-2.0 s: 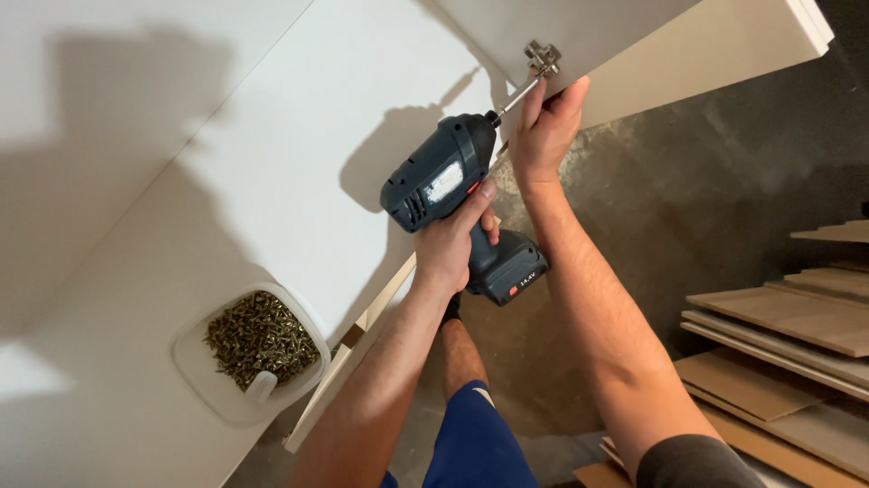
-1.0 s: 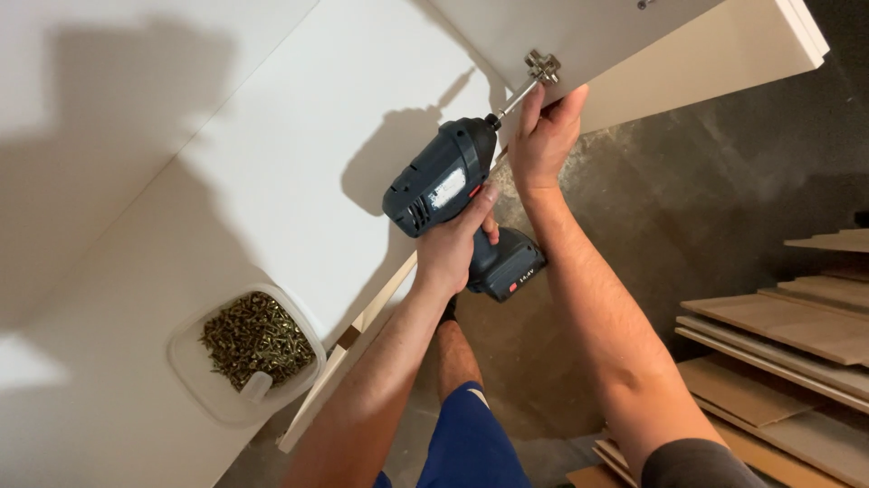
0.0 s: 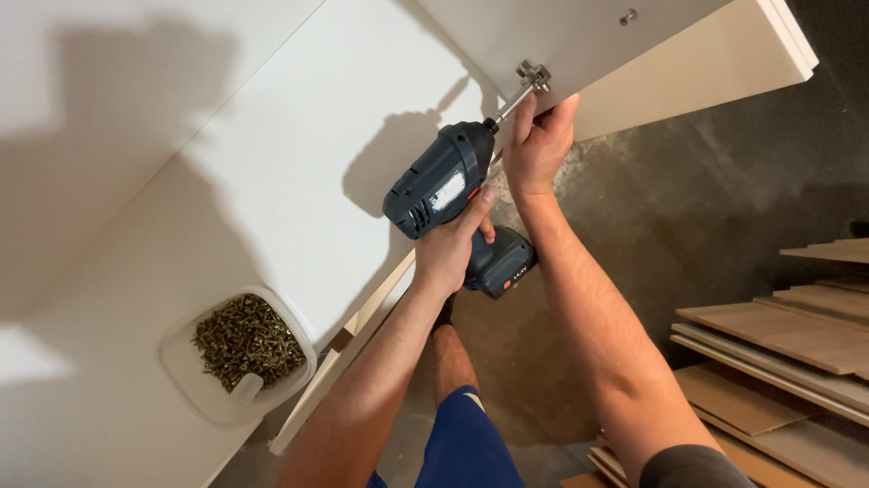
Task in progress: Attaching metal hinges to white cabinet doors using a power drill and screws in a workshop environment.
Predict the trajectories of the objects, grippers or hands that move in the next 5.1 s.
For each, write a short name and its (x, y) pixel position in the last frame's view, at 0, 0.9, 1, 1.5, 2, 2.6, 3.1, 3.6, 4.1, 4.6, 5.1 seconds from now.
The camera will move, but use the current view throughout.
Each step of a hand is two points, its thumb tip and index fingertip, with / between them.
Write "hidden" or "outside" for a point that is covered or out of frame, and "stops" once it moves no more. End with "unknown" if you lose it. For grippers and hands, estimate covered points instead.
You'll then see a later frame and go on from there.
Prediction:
dark blue cordless drill: (445, 190) (446, 189) (447, 189) (448, 189) (452, 209) (363, 418) (423, 220) (440, 192) stops
left hand: (491, 190)/(483, 241) (492, 188)/(486, 238) (493, 188)/(483, 243) (493, 187)/(483, 244) (497, 208)/(488, 261) (412, 405)/(421, 390) (469, 220)/(472, 216) (482, 195)/(483, 207) (484, 182)/(488, 224) (479, 187)/(487, 194) (480, 190)/(482, 233)
right hand: (534, 97)/(541, 99) (532, 97)/(541, 106) (532, 97)/(541, 107) (533, 96)/(543, 100) (526, 91)/(540, 102) (524, 93)/(540, 108) (521, 96)/(540, 105) (522, 99)/(537, 101) (516, 94)/(534, 104) stops

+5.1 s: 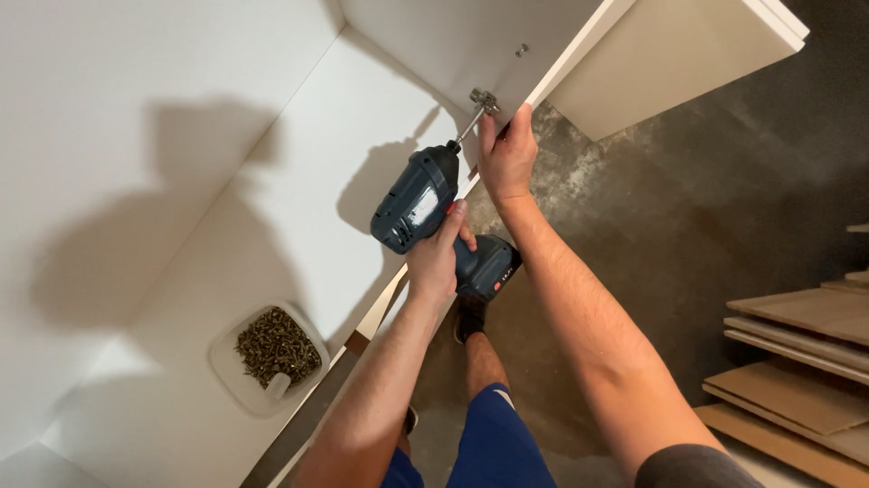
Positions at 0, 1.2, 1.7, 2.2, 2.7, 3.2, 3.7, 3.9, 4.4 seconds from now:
dark blue cordless drill: (425, 206) (400, 280) outside outside outside outside outside outside outside
small brass screw: hidden hidden hidden hidden hidden hidden (243, 378) (237, 396) (242, 397)
left hand: (457, 201)/(464, 238) (440, 278)/(446, 276) outside outside/(266, 486) outside outside outside outside outside/(262, 483)
right hand: (484, 114)/(504, 119) (472, 125)/(506, 116) (296, 368)/(284, 371) (271, 347)/(264, 341) (279, 348)/(286, 350) (289, 336)/(290, 332) (250, 372)/(256, 368) (246, 391)/(241, 390) (266, 383)/(258, 370)

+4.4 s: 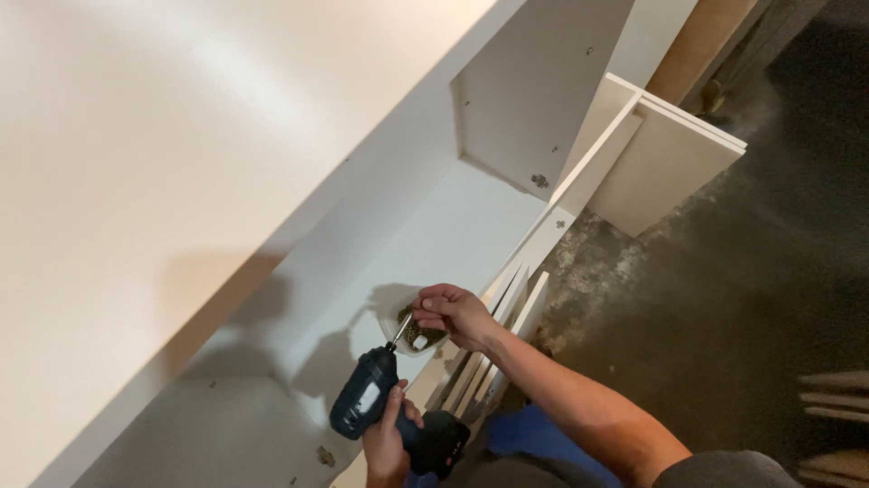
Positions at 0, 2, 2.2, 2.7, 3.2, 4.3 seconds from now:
dark blue cordless drill: (372, 397) (500, 247) (504, 245) (506, 244) stops
left hand: (397, 386)/(409, 383) (520, 246)/(521, 251) (525, 245)/(526, 250) (528, 244)/(529, 249) (528, 244)/(529, 251) (534, 241)/(532, 256)
right hand: (426, 304)/(422, 297) (539, 201)/(546, 209) (544, 196)/(549, 206) (543, 195)/(546, 204) (541, 197)/(547, 206) (552, 195)/(554, 198)

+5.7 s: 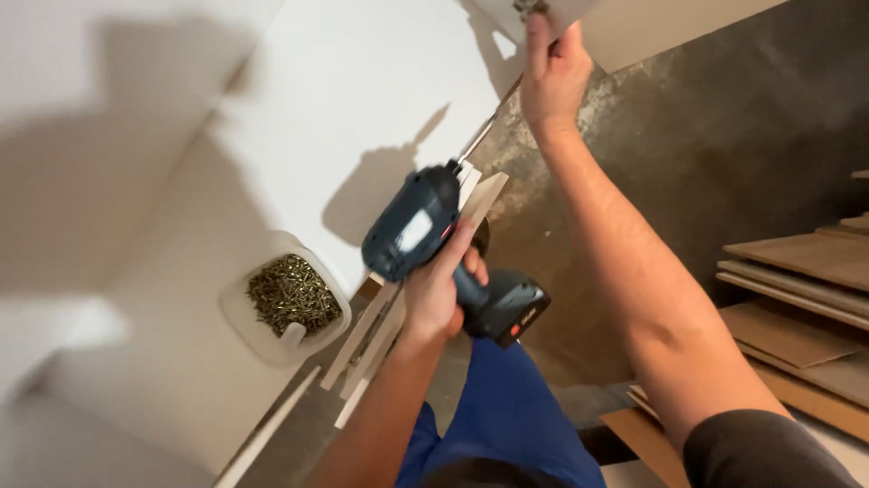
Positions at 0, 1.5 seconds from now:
dark blue cordless drill: (420, 232) outside
left hand: (470, 224)/(471, 237) outside
right hand: (539, 20)/(540, 28) outside

